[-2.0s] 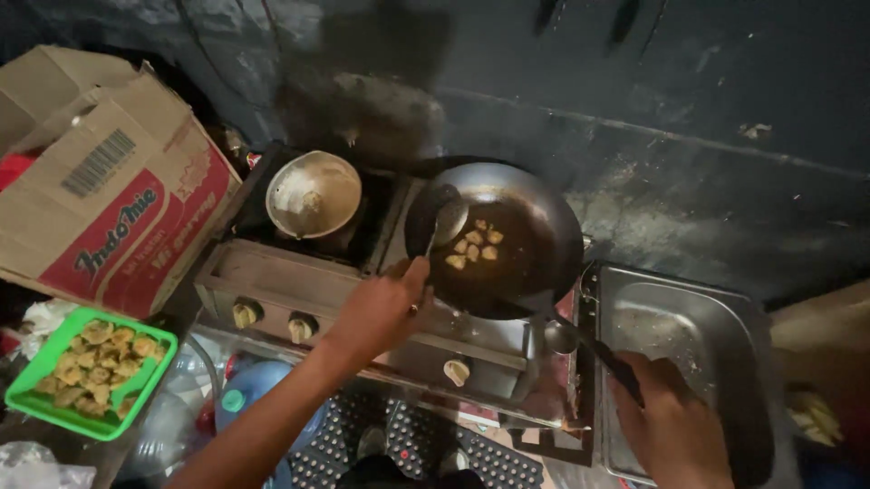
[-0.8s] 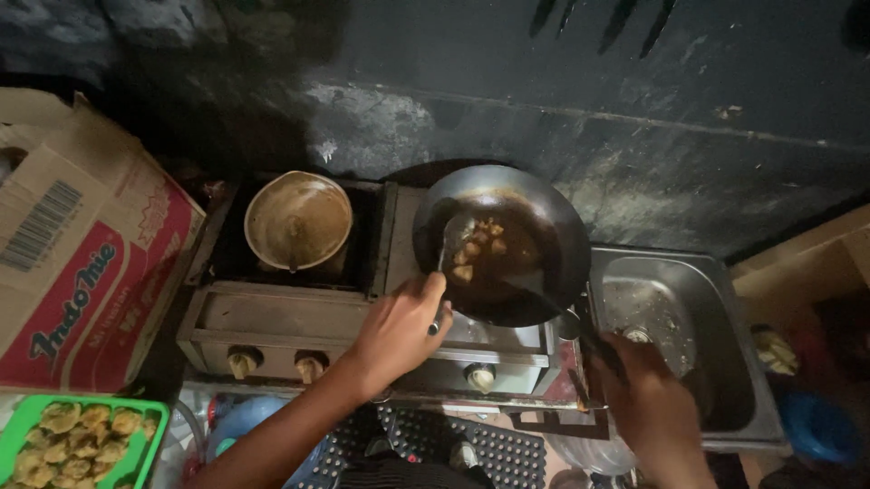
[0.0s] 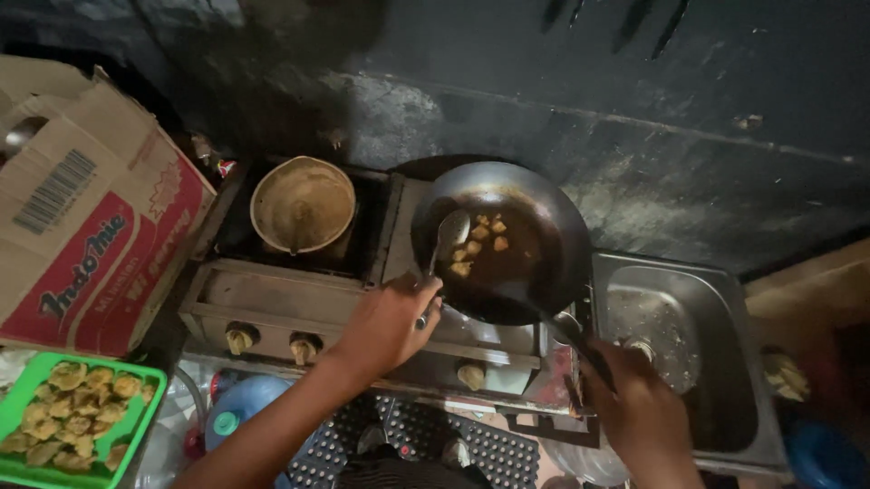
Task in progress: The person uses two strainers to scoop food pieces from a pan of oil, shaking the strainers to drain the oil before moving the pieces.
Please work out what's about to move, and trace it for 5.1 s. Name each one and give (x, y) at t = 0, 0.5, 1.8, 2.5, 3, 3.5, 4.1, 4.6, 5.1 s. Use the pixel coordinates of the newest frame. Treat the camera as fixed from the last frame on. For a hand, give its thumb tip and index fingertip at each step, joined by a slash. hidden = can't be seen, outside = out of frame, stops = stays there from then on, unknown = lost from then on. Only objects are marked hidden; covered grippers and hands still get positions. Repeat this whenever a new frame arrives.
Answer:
round metal skimmer: (440, 251) (442, 261) (471, 237) (438, 253) (447, 255) (444, 259) (445, 258) (439, 240) (454, 265)
slotted spatula with black handle: (552, 321) (555, 311) (563, 325) (555, 315) (571, 321) (577, 322) (569, 313) (573, 321) (567, 318)
left hand: (438, 308)/(439, 282) (444, 324)/(433, 301) (457, 288)/(464, 276) (432, 306)/(428, 270) (439, 316)/(434, 280) (440, 323)/(433, 285) (441, 318)/(436, 281) (439, 294)/(427, 272) (454, 317)/(447, 288)
right hand: (591, 370)/(598, 344) (588, 356)/(594, 330) (594, 372)/(602, 345) (580, 364)/(590, 331) (611, 373)/(619, 343) (615, 374)/(630, 348) (606, 362)/(611, 334) (603, 364)/(613, 339) (593, 367)/(600, 337)

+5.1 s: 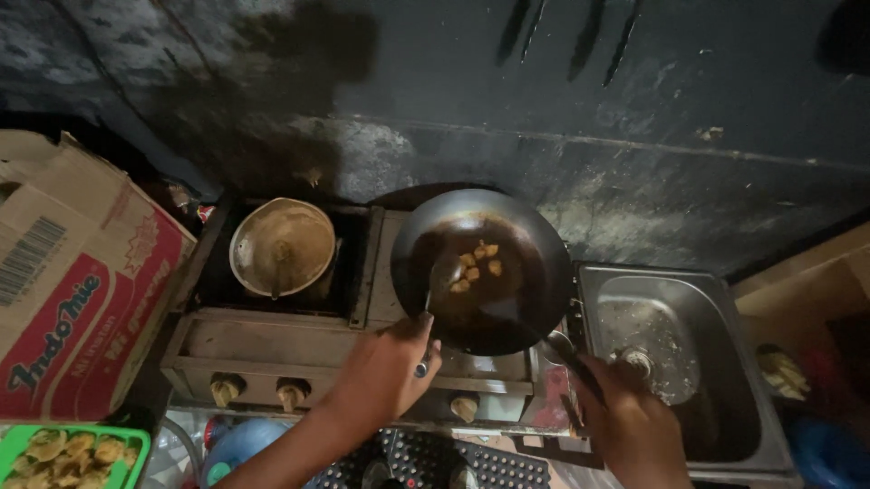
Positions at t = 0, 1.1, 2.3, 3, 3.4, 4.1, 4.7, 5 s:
round metal skimmer: (432, 297) (437, 278) (431, 293) (417, 295) (424, 298) (421, 279) (419, 287) (426, 303)
slotted spatula with black handle: (551, 340) (562, 330) (559, 331) (566, 346) (544, 328) (570, 341) (562, 337) (563, 328)
left hand: (436, 350)/(428, 321) (433, 329)/(433, 302) (434, 341)/(427, 313) (428, 340)/(416, 315) (433, 349)/(431, 328) (414, 333)/(418, 313) (414, 347)/(413, 332) (420, 353)/(418, 337)
right hand: (580, 388)/(585, 356) (601, 379)/(606, 351) (600, 383)/(605, 352) (603, 396)/(617, 367) (575, 374)/(582, 347) (611, 396)/(627, 369) (606, 395)/(619, 365) (600, 368)/(607, 346)

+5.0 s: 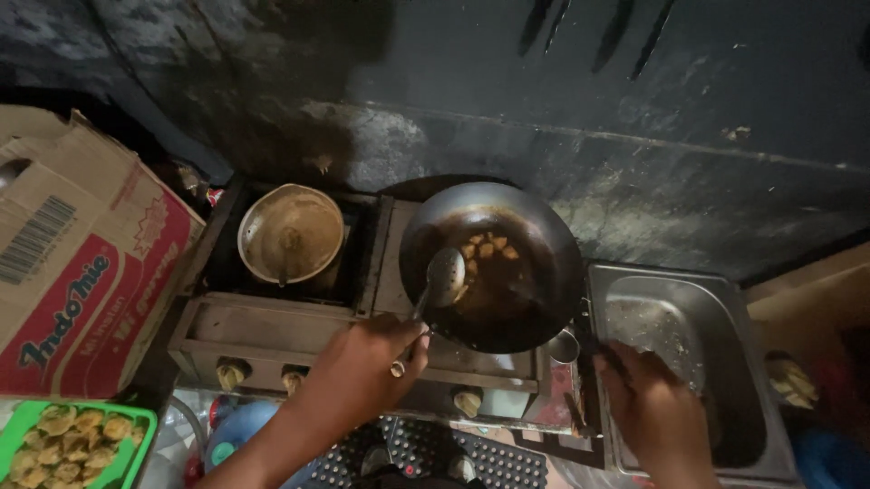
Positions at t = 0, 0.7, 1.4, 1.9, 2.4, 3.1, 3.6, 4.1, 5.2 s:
round metal skimmer: (434, 296) (436, 300) (420, 263) (431, 268) (442, 264) (419, 293) (434, 279) (437, 295) (442, 300)
slotted spatula with black handle: (571, 326) (573, 296) (578, 344) (570, 337) (568, 334) (568, 355) (572, 350) (573, 329) (564, 320)
left hand: (425, 347)/(424, 330) (436, 332)/(432, 309) (427, 304)/(423, 290) (432, 323)/(429, 303) (436, 325)/(439, 299) (428, 354)/(419, 349) (441, 322)/(432, 313) (441, 341)/(435, 326) (465, 331)/(446, 315)
right hand: (607, 369)/(615, 347) (622, 343)/(631, 312) (625, 402)/(632, 367) (626, 406)/(635, 365) (615, 397)/(622, 361) (616, 408)/(621, 374) (608, 399)/(619, 369) (613, 381)/(618, 348) (601, 371)/(608, 342)

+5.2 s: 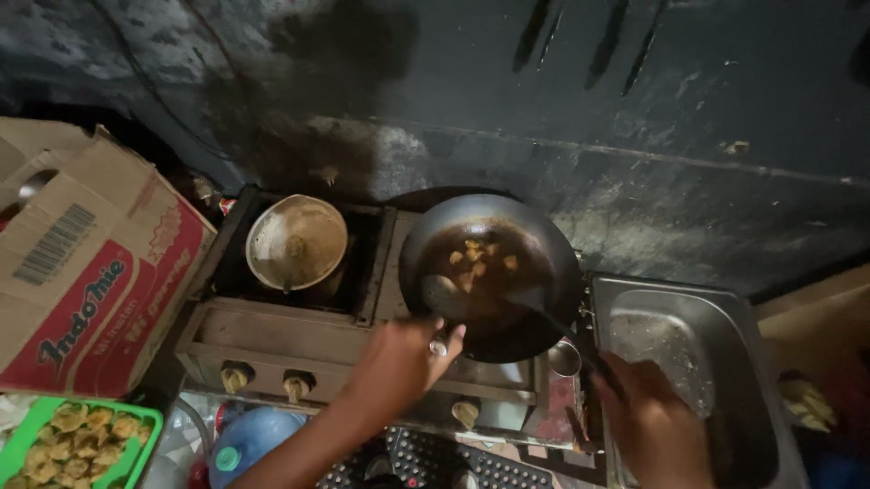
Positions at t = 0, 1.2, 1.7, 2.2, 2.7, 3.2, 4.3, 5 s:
round metal skimmer: (439, 306) (438, 299) (439, 294) (437, 287) (437, 281) (436, 281) (437, 287) (430, 297)
slotted spatula with black handle: (563, 330) (568, 336) (563, 329) (557, 319) (558, 322) (553, 317) (567, 319) (561, 305)
left hand: (460, 337)/(443, 321) (454, 317)/(439, 311) (467, 310)/(441, 315) (470, 301)/(442, 311) (463, 292)/(442, 304) (462, 292)/(442, 303) (461, 297)/(436, 309) (439, 327)/(429, 323)
right hand: (598, 382)/(606, 353) (606, 394)/(616, 361) (596, 379)/(607, 349) (584, 360)/(594, 337) (587, 366)/(597, 344) (584, 363)/(592, 340) (591, 355)/(599, 333) (604, 367)/(610, 330)

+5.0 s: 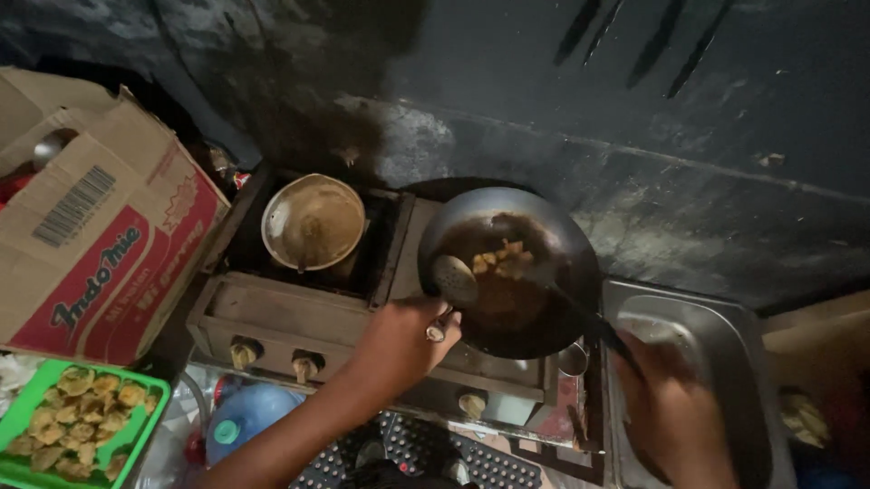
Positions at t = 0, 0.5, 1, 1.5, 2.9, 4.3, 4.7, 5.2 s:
round metal skimmer: (450, 292) (453, 291) (463, 295) (433, 262) (448, 283) (437, 293) (433, 279) (435, 269)
slotted spatula with black handle: (578, 307) (581, 336) (594, 337) (604, 301) (529, 302) (515, 335) (516, 348) (525, 337)
bunch of fried food pieces: (500, 258) (496, 250) (496, 250) (496, 250) (458, 260) (446, 255) (444, 243) (453, 229)
left hand: (459, 323)/(447, 318) (464, 322)/(455, 312) (485, 330)/(474, 324) (440, 308)/(435, 289) (470, 334)/(458, 318) (432, 362)/(427, 345) (427, 346)/(420, 332) (420, 341)/(416, 324)
right hand: (619, 370)/(626, 334) (620, 397)/(627, 365) (632, 385)/(643, 367) (651, 358)/(651, 341) (584, 369)/(591, 358) (578, 390)/(577, 392) (591, 385)/(583, 391) (604, 379)/(594, 390)

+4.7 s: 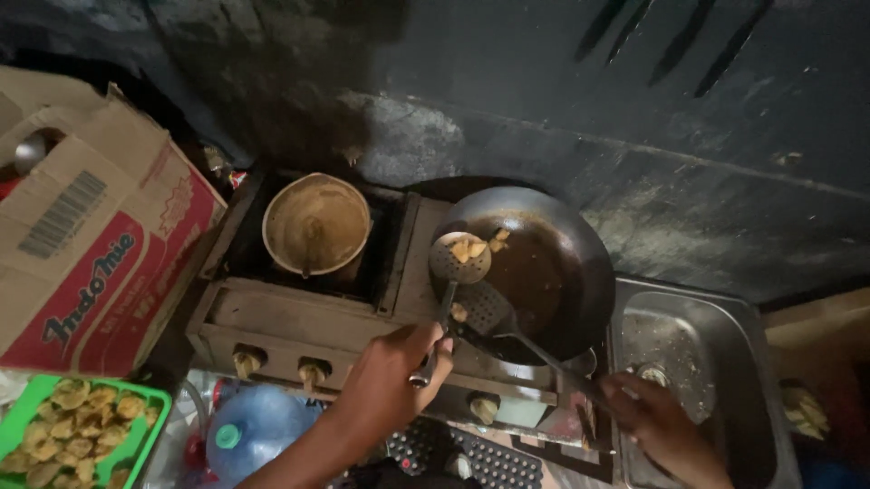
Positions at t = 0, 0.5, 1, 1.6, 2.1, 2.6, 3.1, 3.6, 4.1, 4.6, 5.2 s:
round metal skimmer: (453, 285) (454, 274) (455, 282) (465, 285) (450, 256) (445, 266) (448, 270) (425, 257) (405, 266) (450, 297) (441, 296)
slotted spatula with black handle: (529, 345) (537, 334) (557, 317) (542, 298) (538, 294) (564, 303) (591, 245) (561, 264) (594, 265) (579, 309) (531, 332)
bunch of fried food pieces: (468, 250) (475, 234) (473, 249) (487, 254) (475, 220) (468, 228) (470, 231) (445, 219) (432, 228) (476, 264) (464, 261)
left hand: (448, 357)/(441, 342) (439, 350)/(435, 332) (441, 356)/(439, 337) (443, 330)/(433, 331) (416, 313)/(416, 302) (418, 330)/(420, 305) (419, 332)/(420, 310) (381, 328)/(381, 311) (351, 338)/(354, 319) (414, 356)/(416, 335) (404, 350)/(406, 334)
right hand: (606, 384)/(596, 389) (620, 378)/(608, 387) (636, 342)/(630, 355) (598, 328)/(609, 333) (591, 324)/(605, 323) (643, 352)/(645, 351) (637, 298)/(654, 276) (607, 321)/(611, 296) (647, 330)/(650, 302) (632, 369)/(633, 346) (605, 385)/(596, 375)

